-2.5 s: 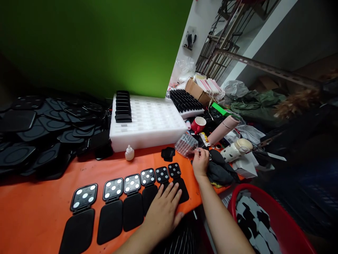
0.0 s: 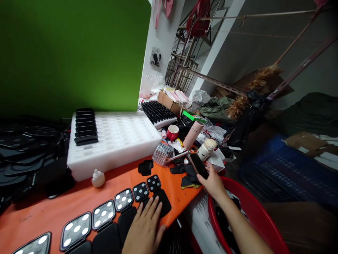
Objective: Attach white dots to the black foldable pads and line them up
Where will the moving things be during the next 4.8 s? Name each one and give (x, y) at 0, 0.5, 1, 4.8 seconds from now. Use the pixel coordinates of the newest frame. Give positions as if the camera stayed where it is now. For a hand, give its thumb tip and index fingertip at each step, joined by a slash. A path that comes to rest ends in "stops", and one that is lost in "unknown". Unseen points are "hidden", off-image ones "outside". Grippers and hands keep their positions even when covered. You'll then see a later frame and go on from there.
thin silver rod of stacked magnets: (178, 156) (178, 156) (177, 156) (146, 213)
black smartphone: (199, 166) (216, 152) (216, 160) (216, 160)
right hand: (200, 173)/(208, 161) (212, 155)/(221, 153) (181, 160)/(180, 156) (145, 193)/(141, 205)

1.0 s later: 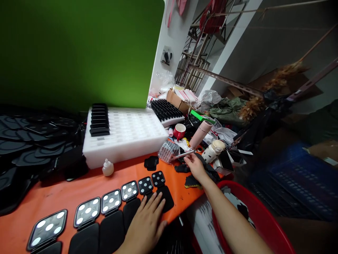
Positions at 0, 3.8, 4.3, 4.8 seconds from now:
thin silver rod of stacked magnets: (183, 155) (149, 204) (148, 222) (149, 223)
right hand: (187, 158)/(185, 155) (149, 185)/(145, 197) (144, 200)/(141, 213) (144, 203)/(139, 213)

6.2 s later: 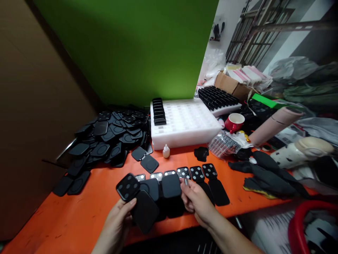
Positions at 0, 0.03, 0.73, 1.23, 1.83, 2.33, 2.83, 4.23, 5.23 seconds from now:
thin silver rod of stacked magnets: (186, 183) (188, 182) (212, 184) (222, 195) (221, 191) (201, 178) (198, 206) (196, 202) hidden
black foldable pad: (137, 201) (141, 202) (138, 194) (124, 197) (120, 195) (116, 204) stops
black foldable pad: (161, 188) (164, 191) (185, 192) (201, 220) (199, 216) (172, 208) (171, 199) (187, 204) (194, 213)
left hand: (138, 201)/(139, 194) (141, 201)/(142, 194) (135, 197)/(134, 190) (128, 196)/(130, 190) (130, 198)/(125, 191) (174, 206)/(176, 194) (172, 197)/(175, 188) (184, 221)/(185, 191) (189, 213)/(183, 192)
right hand: (182, 183)/(180, 186) (182, 182)/(183, 187) (205, 179)/(209, 188) (214, 195)/(219, 204) (212, 194)/(217, 201) (203, 179)/(196, 178) (190, 206)/(184, 203) (187, 208)/(189, 205) (199, 192)/(194, 194)

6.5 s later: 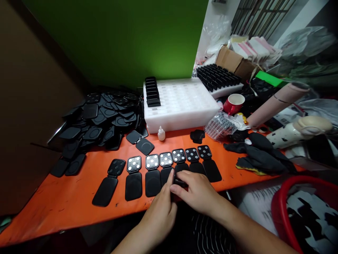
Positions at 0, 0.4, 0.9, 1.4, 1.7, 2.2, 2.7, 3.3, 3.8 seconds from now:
thin silver rod of stacked magnets: (180, 181) (181, 186) (183, 191) (186, 188) (184, 188) (180, 188) (183, 185) (199, 184) (197, 189)
black foldable pad: (174, 185) (175, 182) (178, 196) (180, 202) (176, 201) (174, 194) (175, 199) (185, 212) (185, 215)
left hand: (176, 197)/(173, 172) (176, 197)/(173, 169) (181, 200)/(177, 172) (170, 213)/(179, 182) (180, 210)/(181, 185) (176, 194)/(177, 176) (177, 196)/(179, 181) (174, 194)/(180, 187) (175, 196)/(182, 191)
right hand: (173, 189)/(179, 190) (177, 183)/(177, 189) (177, 191)/(182, 198) (183, 188)/(187, 198) (182, 189)/(184, 201) (183, 186)/(180, 198) (185, 185)/(181, 192) (190, 186)/(201, 194) (189, 190)/(200, 200)

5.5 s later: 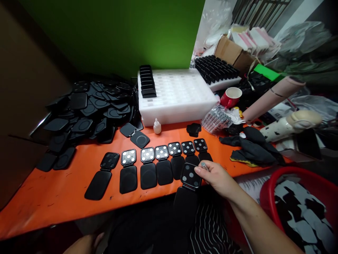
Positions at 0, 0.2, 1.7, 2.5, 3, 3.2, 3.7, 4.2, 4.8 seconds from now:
thin silver rod of stacked magnets: (204, 167) (199, 165) (171, 176) (170, 178) (169, 180) (170, 178) (177, 182) (175, 175) (179, 180)
black foldable pad: (189, 190) (185, 193) (165, 186) (171, 185) (166, 183) (166, 182) (172, 183) (169, 183) (174, 181)
right hand: (196, 167)/(205, 175) (191, 169)/(200, 176) (174, 176)/(168, 182) (167, 183)/(170, 190) (170, 181)/(166, 184) (172, 178)/(169, 184) (168, 188)/(175, 188) (176, 173)/(173, 184) (171, 186)/(178, 189)

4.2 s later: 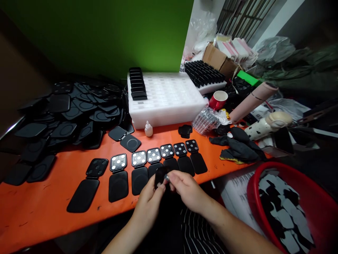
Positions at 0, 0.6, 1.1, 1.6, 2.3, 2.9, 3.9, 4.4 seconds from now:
thin silver rod of stacked magnets: (167, 178) (172, 182) (172, 175) (174, 179) (178, 184) (185, 197) (195, 213) (222, 162)
black foldable pad: (162, 186) (167, 184) (161, 186) (167, 191) (162, 187) (173, 200) (177, 202) (205, 161)
left hand: (164, 182)/(166, 170) (163, 191)/(165, 171) (165, 179)/(167, 173) (164, 192)/(167, 174) (165, 181)/(165, 170) (169, 205)/(179, 184) (174, 207)/(185, 192) (196, 171)/(197, 160)
right hand: (169, 175)/(166, 187) (163, 189)/(171, 191) (172, 172)/(168, 181) (172, 182)/(169, 192) (176, 172)/(172, 182) (178, 183)/(179, 194) (184, 186)/(182, 196) (213, 160)/(213, 166)

